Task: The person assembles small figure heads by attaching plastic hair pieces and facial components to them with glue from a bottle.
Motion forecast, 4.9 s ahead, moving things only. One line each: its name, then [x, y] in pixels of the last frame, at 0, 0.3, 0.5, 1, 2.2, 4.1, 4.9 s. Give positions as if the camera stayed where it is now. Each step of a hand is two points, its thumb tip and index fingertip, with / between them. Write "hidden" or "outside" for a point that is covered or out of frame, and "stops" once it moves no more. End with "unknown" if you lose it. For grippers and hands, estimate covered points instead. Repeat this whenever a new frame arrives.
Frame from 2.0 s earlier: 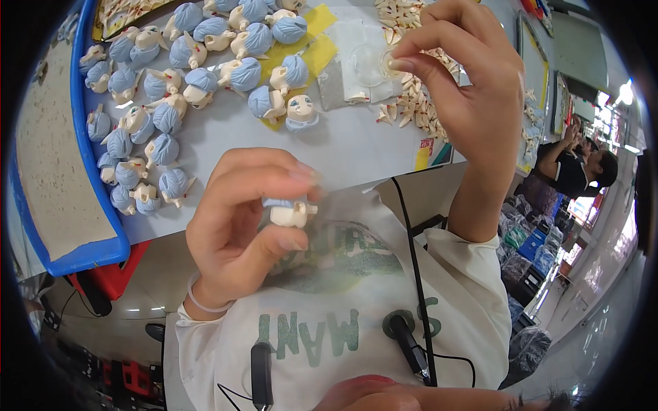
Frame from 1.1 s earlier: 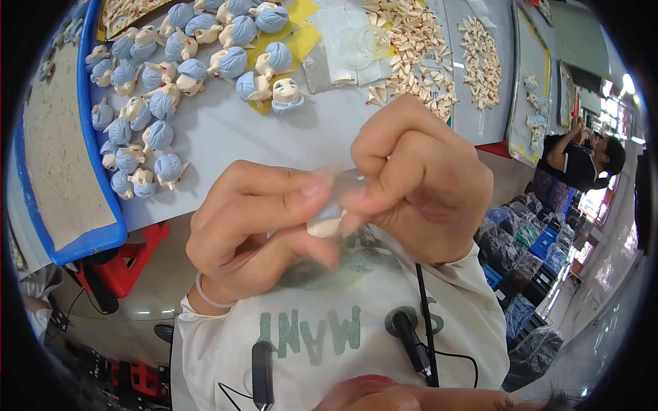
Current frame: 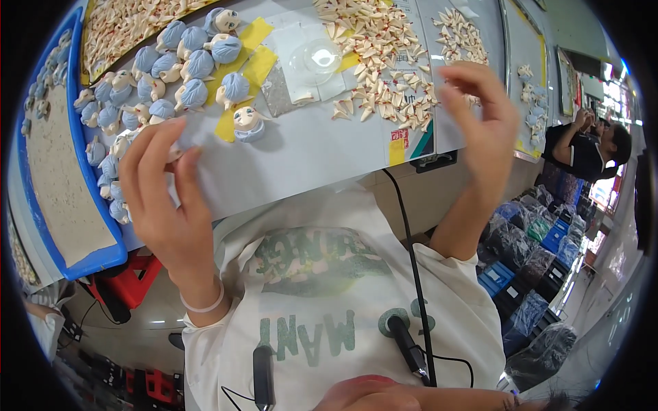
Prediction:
blue-haired doll head: [175, 154] [200, 179] [206, 187] [208, 200] [179, 193] hidden hidden
blue-haired doll head: [248, 123] [248, 123] [248, 123] [248, 123] [248, 123] [257, 123] [246, 205]
small pointed plastic ear: hidden [381, 95] [391, 88] [448, 96] [339, 58] hidden hidden
left hand: [197, 149]/[184, 127] [215, 197]/[195, 177] [220, 212]/[202, 165] [224, 222]/[228, 167] [216, 247]/[221, 168] [262, 151]/[254, 119] [274, 235]/[239, 192]
right hand: [455, 92]/[458, 73] [391, 96]/[394, 84] [406, 89]/[411, 79] [447, 105]/[457, 90] [355, 49]/[348, 35] [527, 109]/[534, 101] [390, 110]/[389, 99]

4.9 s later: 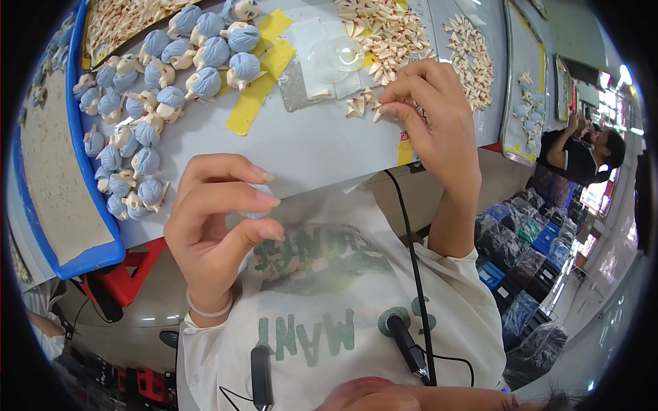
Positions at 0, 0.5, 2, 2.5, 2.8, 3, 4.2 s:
blue-haired doll head: [257, 200] [256, 203] [267, 185] [295, 212] [326, 218] [456, 154] [307, 192]
small pointed plastic ear: [379, 111] [432, 124] hidden [314, 208] [343, 210] [381, 211] hidden
left hand: [285, 231]/[251, 187] [252, 244]/[250, 169] [273, 229]/[261, 153] [307, 247]/[277, 187] [332, 247]/[312, 202] [294, 186]/[280, 142] [321, 228]/[298, 176]
right hand: [396, 109]/[396, 98] [435, 118]/[439, 102] [368, 95]/[380, 76] [309, 220]/[334, 204] [329, 228]/[353, 171] [477, 159]/[472, 120] [380, 137]/[389, 120]

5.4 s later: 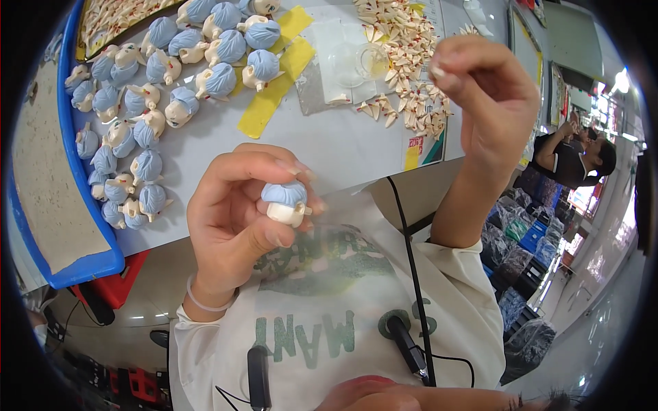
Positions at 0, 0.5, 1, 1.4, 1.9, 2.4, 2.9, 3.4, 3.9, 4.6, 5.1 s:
blue-haired doll head: [285, 202] [275, 195] [302, 192] [313, 215] [328, 225] [337, 229] [338, 220] [348, 219] hidden hidden hidden
blue-haired doll head: [217, 81] [217, 81] [217, 81] [217, 81] [217, 81] [217, 81] [217, 81] [217, 81] [225, 79] [272, 171] [292, 210]
small pointed plastic ear: [437, 73] [365, 59] [371, 167] [336, 211] [348, 225] [356, 228] [355, 214] [361, 223] hidden hidden hidden
small pointed plastic ear: hidden hidden hidden hidden hidden hidden hidden hidden hidden [410, 91] [446, 84]
left hand: [288, 251]/[280, 170] [272, 226]/[272, 155] [299, 235]/[296, 155] [326, 248]/[299, 184] [333, 268]/[318, 191] [345, 262]/[328, 203] [342, 249]/[321, 200] [342, 244]/[315, 146] [219, 115]/[232, 77] [241, 205]/[225, 155] [290, 231]/[254, 188]
right hand: [440, 82]/[451, 61] [394, 50]/[393, 36] [379, 154]/[386, 133] [340, 219]/[355, 198] [346, 239]/[368, 211] [356, 226]/[371, 216] [360, 215]/[371, 196] [353, 250]/[345, 183] [519, 125]/[538, 119] [427, 99]/[430, 97] [450, 100]/[455, 90]

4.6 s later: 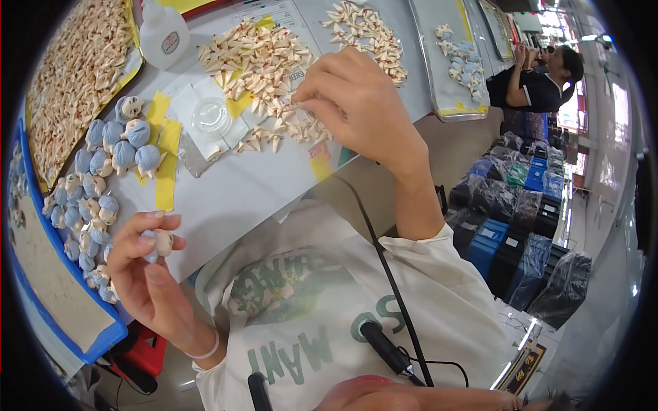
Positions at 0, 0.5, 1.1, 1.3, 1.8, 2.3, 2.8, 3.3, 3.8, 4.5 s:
blue-haired doll head: [156, 245] [178, 266] [169, 259] [163, 263] [151, 261] [173, 265] [220, 290] [251, 266] hidden hidden
blue-haired doll head: [148, 159] [148, 159] [148, 159] [148, 159] [148, 159] [148, 159] [148, 159] [148, 159] [149, 157] [177, 249]
small pointed plastic ear: [292, 105] [318, 80] [333, 111] [295, 107] [221, 115] [214, 258] [243, 272] hidden hidden hidden
left hand: [154, 271]/[140, 238] [200, 279]/[166, 255] [180, 282]/[167, 226] [173, 281]/[168, 227] [178, 290]/[168, 228] [204, 296]/[180, 229] [259, 296]/[211, 268] [272, 289]/[240, 252] [157, 195]/[148, 163] [190, 263]/[162, 235]
right hand: [315, 103]/[314, 101] [333, 93]/[329, 81] [335, 115]/[332, 99] [303, 106]/[296, 92] [233, 93]/[214, 92] [218, 263]/[219, 232] [243, 275]/[254, 266] [266, 298]/[236, 225] [483, 81]/[473, 68] [290, 94]/[287, 88]

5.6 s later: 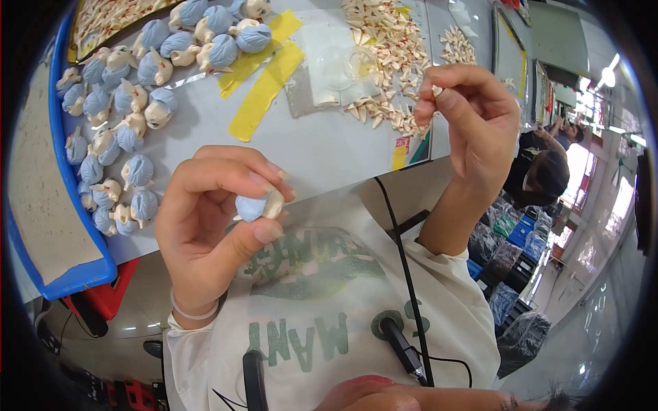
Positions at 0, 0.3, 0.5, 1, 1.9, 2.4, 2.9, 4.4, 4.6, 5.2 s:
blue-haired doll head: [258, 204] [272, 199] [251, 191] [264, 186] [301, 221] [321, 227] [311, 226] [307, 210] [305, 211] [308, 236]
small pointed plastic ear: [436, 90] [385, 72] [364, 64] [359, 61] [327, 215] [340, 222] [334, 215] [325, 204] [322, 208] [322, 210]
left hand: [278, 232]/[252, 184] [298, 235]/[267, 176] [286, 225]/[256, 156] [292, 224]/[266, 147] [307, 242]/[282, 178] [303, 247]/[311, 174] [318, 255]/[288, 183] [270, 217]/[309, 157] [277, 226]/[306, 165] [261, 240]/[290, 214]
right hand: [446, 89]/[438, 72] [403, 68]/[396, 58] [399, 67]/[381, 58] [415, 69]/[390, 60] [362, 203]/[351, 196] [352, 207]/[359, 198] [342, 202]/[354, 197] [336, 190]/[347, 186] [334, 185]/[340, 188] [324, 222]/[334, 185]

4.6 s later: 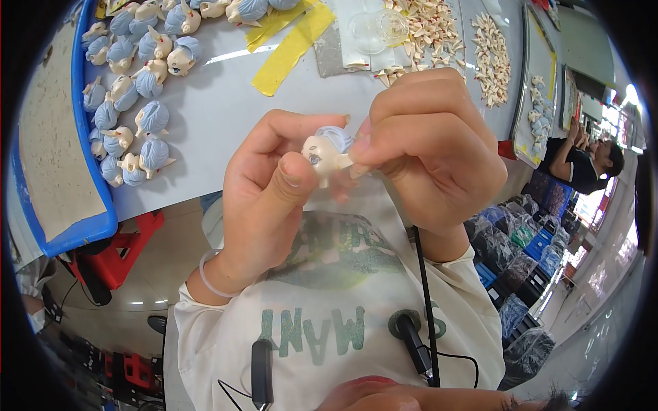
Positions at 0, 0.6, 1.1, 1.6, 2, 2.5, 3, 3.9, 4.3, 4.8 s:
blue-haired doll head: [328, 151] [328, 176] [327, 163] [479, 112] hidden hidden hidden hidden hidden hidden
blue-haired doll head: [183, 55] [183, 55] [183, 55] [183, 55] [183, 55] [183, 72] [183, 87] [306, 141] [297, 132] [298, 129]
small pointed plastic ear: [345, 161] [345, 163] [343, 150] [489, 111] hidden hidden hidden hidden hidden hidden
small pointed plastic ear: hidden hidden hidden hidden hidden hidden [483, 81] [492, 102] [482, 85] [475, 90]
left hand: [294, 161]/[331, 122] [273, 173]/[310, 170] [319, 195]/[314, 151] [369, 211]/[326, 142] [294, 172]/[264, 130] [209, 78]/[231, 24] [194, 78]/[194, 47] [313, 194]/[281, 117] [297, 186]/[287, 107] [294, 164]/[286, 104]
right hand: [360, 141]/[368, 137] [348, 175]/[361, 138] [353, 195]/[356, 133] [483, 125]/[492, 103] [514, 138]/[534, 131] [459, 82]/[465, 68] [489, 80]/[492, 74] [505, 106]/[493, 94] [486, 90]/[484, 79] [471, 92]/[477, 81]

